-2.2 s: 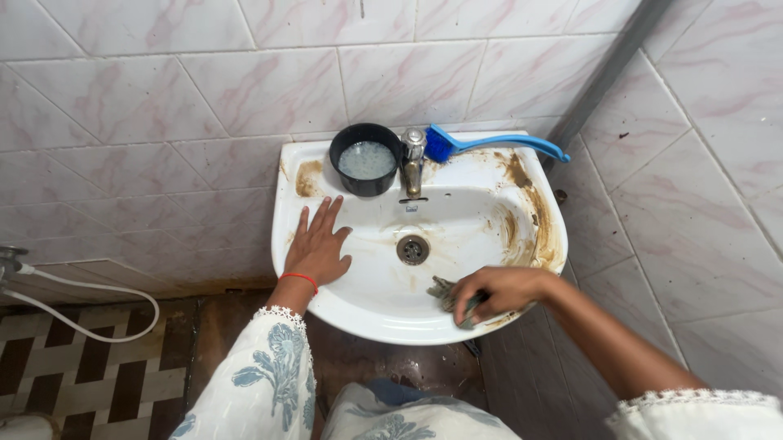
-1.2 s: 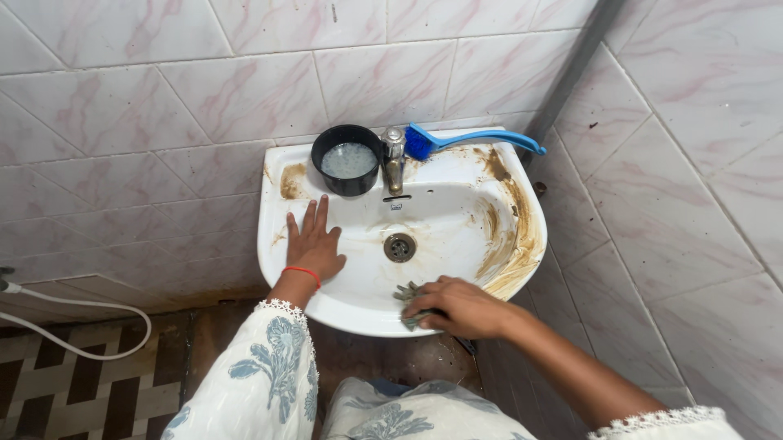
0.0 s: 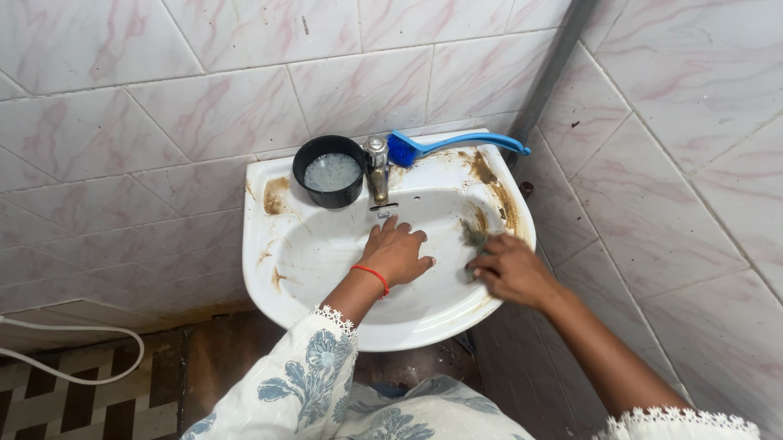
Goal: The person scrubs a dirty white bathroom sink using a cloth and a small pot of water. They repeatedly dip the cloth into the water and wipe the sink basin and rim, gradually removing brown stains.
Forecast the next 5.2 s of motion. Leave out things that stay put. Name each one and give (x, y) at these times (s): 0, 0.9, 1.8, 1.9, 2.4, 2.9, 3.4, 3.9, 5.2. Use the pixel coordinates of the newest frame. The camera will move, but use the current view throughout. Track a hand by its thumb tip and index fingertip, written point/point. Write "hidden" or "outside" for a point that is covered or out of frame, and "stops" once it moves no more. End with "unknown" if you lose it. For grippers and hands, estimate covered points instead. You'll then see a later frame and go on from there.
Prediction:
grey-green scrubbing cloth: (475, 244) (479, 254) (475, 229) (473, 231) (477, 223) (477, 218) (453, 200) (447, 205) (457, 209)
left hand: (430, 262)/(420, 240) (432, 251)/(424, 219) (393, 229)/(392, 183) (395, 232)/(392, 182) (393, 219)/(393, 185) (392, 223)/(394, 187) (400, 235)/(390, 181) (391, 230)/(389, 183) (390, 232)/(391, 187)
right hand: (475, 274)/(470, 266) (489, 272)/(482, 260) (475, 205)/(484, 172) (467, 208)/(468, 169) (467, 198)/(473, 164) (474, 202)/(478, 171) (424, 177)/(439, 163) (438, 171)/(447, 154) (475, 210)/(464, 192)

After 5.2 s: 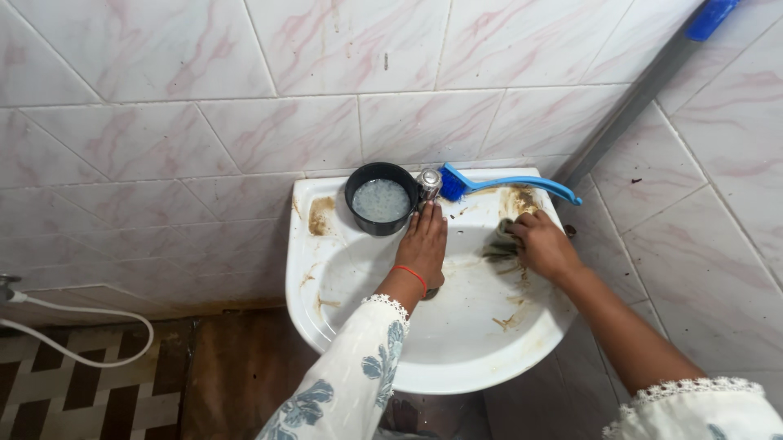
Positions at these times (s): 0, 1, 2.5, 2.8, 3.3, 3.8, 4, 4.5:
grey-green scrubbing cloth: (503, 244) (467, 222) (498, 209) (525, 204) (519, 192) (508, 192) (475, 202) (478, 207)
left hand: (433, 260)/(439, 215) (440, 251)/(443, 204) (438, 240)/(439, 207) stops
right hand: (522, 248)/(512, 228) (468, 244)/(453, 199) (480, 209)/(483, 186) (510, 228)/(522, 208) (504, 212)/(517, 192) (484, 205)/(499, 188) (478, 230)/(480, 207) (477, 236)/(476, 212)

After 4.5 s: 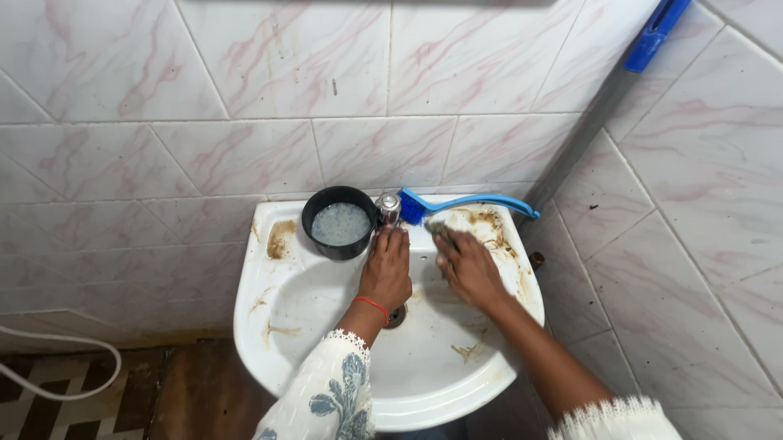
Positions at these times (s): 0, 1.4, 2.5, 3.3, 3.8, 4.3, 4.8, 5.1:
grey-green scrubbing cloth: (440, 232) (478, 238) hidden (463, 216) (486, 228) (472, 220) (480, 232) (477, 218)
blue scrub brush: (465, 202) (465, 202) (383, 178) (370, 196) stops
left hand: (400, 268)/(402, 232) (397, 264)/(403, 226) (396, 269)/(401, 232) (397, 271)/(401, 234) (421, 253)/(431, 225) (411, 231)/(418, 199) stops
right hand: (438, 261)/(439, 237) (475, 260)/(473, 240) (376, 183)/(384, 174) (451, 230)/(456, 213) (469, 237)/(484, 224) (468, 214)/(492, 192) (470, 246)/(483, 228) (462, 229)/(475, 214)

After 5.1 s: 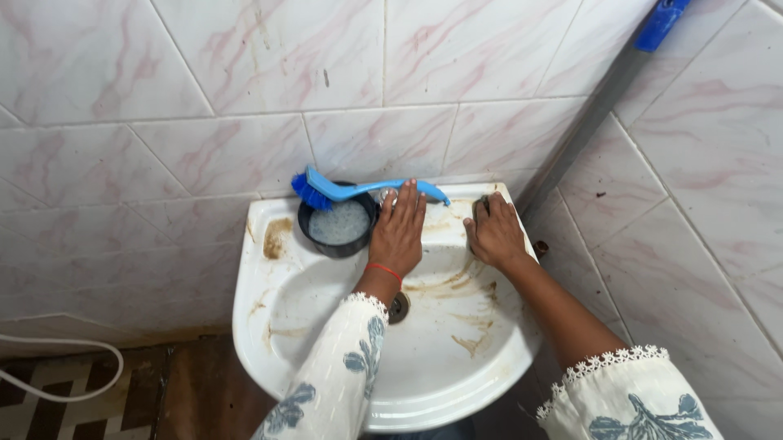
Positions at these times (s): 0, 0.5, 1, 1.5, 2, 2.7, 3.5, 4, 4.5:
grey-green scrubbing cloth: (482, 208) (478, 211) (477, 206) (484, 229) stops
left hand: (414, 225)/(421, 191) (415, 225)/(421, 191) (416, 225)/(425, 192) (399, 253)/(402, 243) (380, 245)/(397, 246) (387, 241)/(400, 242) (380, 253)/(393, 252) (380, 248)/(389, 256) (347, 224)/(354, 234)
right hand: (466, 219)/(479, 202) (462, 221)/(474, 205) (462, 222)/(474, 205) (400, 220)/(414, 196) (398, 210)/(371, 185) (395, 207)/(401, 194) (401, 233)/(406, 224) (370, 191)/(394, 188) (367, 219)/(386, 216)

